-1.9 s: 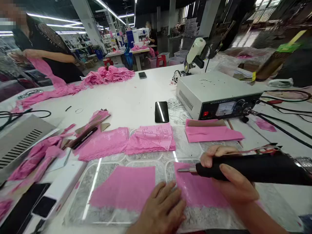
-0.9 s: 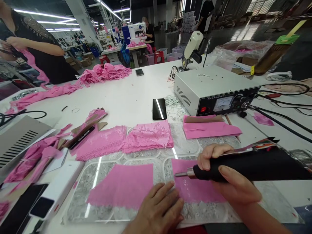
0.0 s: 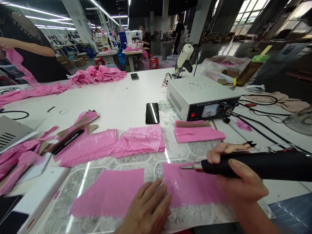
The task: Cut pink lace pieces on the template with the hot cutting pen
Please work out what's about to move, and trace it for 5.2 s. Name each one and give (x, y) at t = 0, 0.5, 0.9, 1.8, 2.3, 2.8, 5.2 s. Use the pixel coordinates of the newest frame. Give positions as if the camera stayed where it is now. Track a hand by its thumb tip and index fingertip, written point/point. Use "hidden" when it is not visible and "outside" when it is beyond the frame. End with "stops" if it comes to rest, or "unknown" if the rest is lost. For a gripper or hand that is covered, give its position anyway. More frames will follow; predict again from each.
black hot cutting pen: (251, 166) (247, 167) (247, 165) (277, 172) (296, 177) (300, 176) outside
left hand: (167, 207)/(171, 197) (165, 188)/(170, 176) (164, 186)/(171, 175) (163, 188)/(171, 177) (163, 187)/(171, 176) (161, 188)/(170, 177) unknown
right hand: (228, 160)/(227, 156) (222, 159)/(222, 155) (219, 158)/(219, 156) (248, 162)/(248, 157) (265, 165)/(268, 160) (259, 162)/(260, 159) outside

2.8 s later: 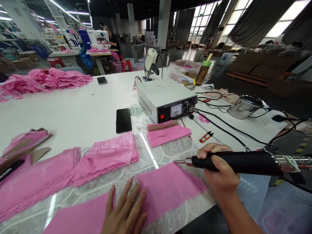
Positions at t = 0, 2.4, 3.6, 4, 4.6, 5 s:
black hot cutting pen: (236, 162) (303, 196) (311, 192) (264, 193) (206, 195) (206, 195)
pink lace piece: (167, 187) (167, 187) (167, 187) (171, 193) (121, 213) (87, 232)
right hand: (212, 157)/(212, 154) (269, 183)/(265, 175) (279, 175)/(281, 169) unknown

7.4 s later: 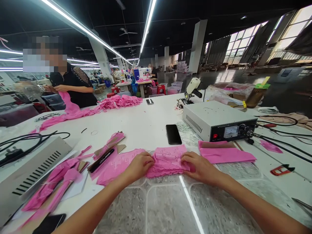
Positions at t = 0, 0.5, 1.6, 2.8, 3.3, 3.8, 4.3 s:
pink lace piece: (168, 160) (170, 160) (182, 206) (167, 214) (169, 218) (166, 218) (166, 218)
left hand: (153, 161)/(155, 166) (150, 170)/(153, 175) (143, 224)/outside (139, 230)/(149, 219) outside/(150, 224) (153, 164)/(151, 161) (153, 161)/(152, 156)
right hand: (184, 169)/(182, 165) (188, 163)/(189, 168) (199, 190)/(203, 200) (185, 213)/(176, 191) (202, 204)/(195, 201) (163, 167)/(162, 168) (163, 169)/(163, 172)

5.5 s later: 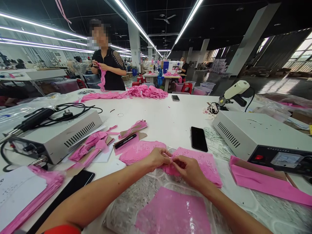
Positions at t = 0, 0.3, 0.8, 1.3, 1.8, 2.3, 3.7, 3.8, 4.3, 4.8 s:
pink lace piece: (191, 162) (191, 163) (187, 161) (213, 163) (271, 198) (297, 227) outside stops
stack of plain pink fabric: (267, 181) (267, 181) (267, 181) (267, 181) (267, 181) (267, 181) (273, 178) (272, 178) (267, 177) (263, 177)
right hand: (173, 162)/(171, 164) (175, 160)/(174, 164) (199, 155)/(198, 159) (244, 160)/(238, 161) outside outside (267, 184)/(259, 183) (268, 184)/(258, 182) (272, 182)/(261, 177) (248, 163)/(249, 158)

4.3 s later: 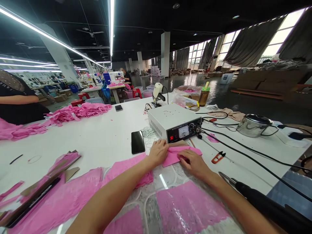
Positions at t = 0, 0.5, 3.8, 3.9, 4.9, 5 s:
left hand: (170, 151)/(169, 145) (171, 149)/(169, 143) (170, 176)/(176, 176) (177, 167)/(179, 167) (172, 166)/(170, 163) (173, 168)/(171, 165)
right hand: (181, 157)/(177, 156) (169, 150)/(170, 144) (169, 150)/(168, 145) (170, 150)/(168, 145) (178, 151)/(176, 151) (180, 154)/(178, 156)

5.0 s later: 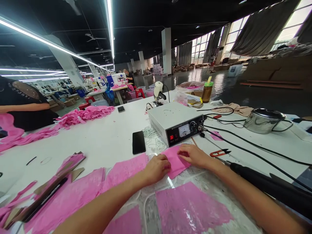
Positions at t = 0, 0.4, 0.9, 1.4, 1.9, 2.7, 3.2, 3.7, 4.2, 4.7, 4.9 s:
plain pink fabric piece: hidden (178, 160) (184, 160) (180, 158) (189, 208) (189, 210) (188, 210) (195, 209) (187, 213) stops
left hand: (173, 169)/(172, 166) (173, 165)/(172, 161) (172, 164)/(172, 160) (169, 172)/(168, 175) (169, 225)/outside outside (163, 229)/outside (181, 215)/(185, 228) (217, 200)/(225, 206) (231, 208)/(229, 207) (229, 207)/(227, 207)
right hand: (180, 154)/(179, 156) (182, 157)/(179, 158) (174, 166)/(173, 166) (196, 165)/(190, 165) (220, 210)/(211, 208) (224, 218)/(210, 209) (224, 220)/(210, 209) (238, 211)/(232, 210) (236, 208)/(234, 215) (238, 209)/(235, 211) (239, 212)/(235, 214)

